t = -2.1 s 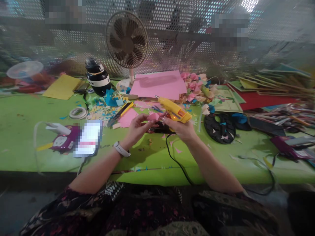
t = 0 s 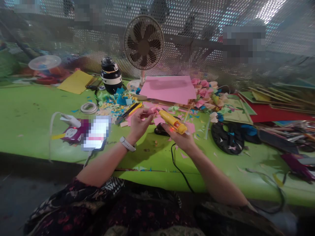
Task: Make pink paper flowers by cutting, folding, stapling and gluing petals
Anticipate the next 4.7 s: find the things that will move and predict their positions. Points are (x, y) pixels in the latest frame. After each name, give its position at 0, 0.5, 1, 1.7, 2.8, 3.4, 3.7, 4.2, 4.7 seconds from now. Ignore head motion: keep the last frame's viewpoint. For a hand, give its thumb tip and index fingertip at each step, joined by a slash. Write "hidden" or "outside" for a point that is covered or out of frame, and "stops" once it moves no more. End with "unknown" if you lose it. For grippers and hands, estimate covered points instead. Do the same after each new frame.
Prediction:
yellow hot glue gun: (173, 122) (173, 121) (173, 122) (173, 121) (192, 114) (231, 133) (225, 134) (223, 140) (227, 144)
right hand: (162, 125)/(162, 122) (162, 124)/(162, 123) (162, 124)/(162, 122) (162, 124)/(162, 125) (180, 116)/(183, 117) (224, 139)/(231, 139) (223, 141)/(228, 137) (223, 148)/(226, 142) (166, 144)/(165, 145)

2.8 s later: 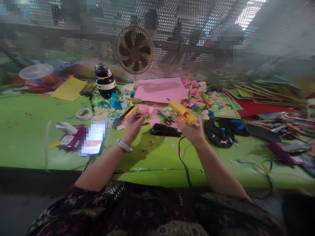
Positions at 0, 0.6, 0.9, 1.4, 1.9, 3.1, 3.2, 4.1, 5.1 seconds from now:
yellow hot glue gun: (183, 113) (222, 128) (216, 129) (215, 135) (218, 138) stops
folded pink paper flower: (149, 111) (146, 111) (145, 110) (145, 111) (148, 108) (162, 123) (162, 123) (162, 120) (161, 118)
left hand: (149, 113)/(144, 116) (148, 113)/(144, 114) (147, 112)/(143, 114) (147, 113)/(143, 114) (149, 112)/(147, 113) (162, 127)/(158, 126) (162, 127)/(158, 126) (162, 126)/(158, 125) (158, 121)/(156, 123)
right hand: (172, 116)/(176, 116) (216, 134)/(222, 134) (215, 136)/(219, 132) (215, 142)/(218, 137) (162, 144)/(161, 144) (163, 131)/(160, 132) (164, 131)/(160, 132) (163, 131)/(161, 127) (166, 130)/(161, 127)

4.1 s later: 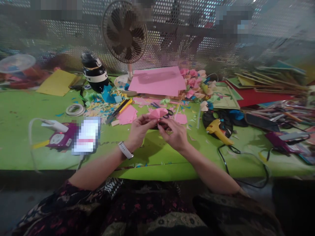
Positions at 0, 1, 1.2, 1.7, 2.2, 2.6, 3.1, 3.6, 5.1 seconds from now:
folded pink paper flower: (158, 114) (157, 112) (157, 112) (160, 115) (160, 116) (160, 116) (158, 115) (159, 116) (160, 120)
left hand: (158, 120)/(154, 119) (154, 116)/(152, 117) (155, 117)/(153, 116) (158, 121)/(155, 119) (159, 122)/(154, 121) (160, 122)/(153, 120) (157, 120)/(153, 120) (158, 120)/(156, 121) (158, 124)/(157, 124)
right hand: (160, 126)/(158, 122) (162, 124)/(158, 121) (162, 124)/(158, 123) (161, 126)/(158, 127) (159, 128)/(157, 128) (157, 128)/(158, 129) (158, 126)/(158, 128) (160, 126)/(160, 127) (163, 123)/(163, 125)

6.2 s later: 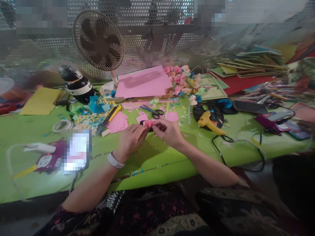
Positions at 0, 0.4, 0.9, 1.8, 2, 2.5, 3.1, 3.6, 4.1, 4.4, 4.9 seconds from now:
folded pink paper flower: (149, 123) (149, 124) (149, 124) (147, 119) (148, 118) (145, 117) (145, 119) (144, 121) (146, 123) (145, 122) (147, 121)
left hand: (148, 130)/(149, 129) (148, 130)/(149, 129) (148, 130)/(150, 129) (145, 126)/(146, 124) (143, 125)/(146, 122) (138, 120)/(134, 115) (140, 120)/(138, 117) (140, 121)/(141, 120) (144, 124)/(144, 125) (144, 124)/(142, 127) (142, 122)/(139, 129)
right hand: (152, 127)/(153, 129) (152, 127)/(153, 130) (152, 127)/(152, 129) (154, 125)/(156, 120) (155, 122)/(156, 119) (154, 123)/(150, 122) (153, 121)/(155, 116) (151, 122)/(154, 123) (150, 123)/(154, 125) (150, 124)/(154, 128) (152, 121)/(157, 127)

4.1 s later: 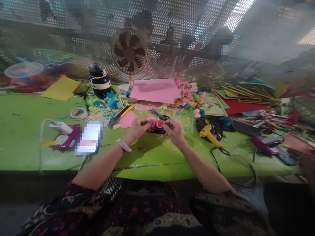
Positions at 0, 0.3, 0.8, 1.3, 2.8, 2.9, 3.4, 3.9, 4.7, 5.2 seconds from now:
folded pink paper flower: (157, 123) (156, 122) (159, 122) (183, 108) (191, 112) stops
left hand: (155, 124)/(154, 125) (156, 124)/(152, 126) (155, 121)/(150, 127) (154, 120)/(151, 126) (144, 113)/(142, 120) (142, 111)/(140, 117) (129, 106)/(128, 109) (134, 118)/(131, 113) (130, 115)/(130, 120) (133, 114)/(131, 119)
right hand: (161, 124)/(163, 126) (161, 124)/(162, 130) (162, 123)/(165, 128) (184, 112)/(184, 114) (176, 125)/(179, 123) (175, 124)/(180, 123) (177, 122)/(180, 122) stops

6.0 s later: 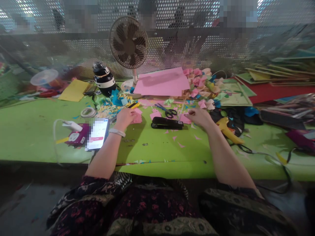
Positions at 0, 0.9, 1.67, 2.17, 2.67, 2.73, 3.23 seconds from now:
small pink paper square: (135, 116) (135, 116) (134, 114) (133, 108) (139, 127) (139, 128) hidden
left hand: (136, 115)/(135, 114) (132, 114)/(135, 110) (132, 106)/(131, 109) (126, 100)/(127, 102) (141, 119)/(140, 122) (141, 120)/(139, 123) unknown
right hand: (185, 115)/(189, 117) (185, 115)/(190, 118) (186, 115)/(189, 117) (185, 115)/(189, 117) (188, 112)/(190, 114) (189, 111)/(190, 114) (147, 105)/(144, 103)

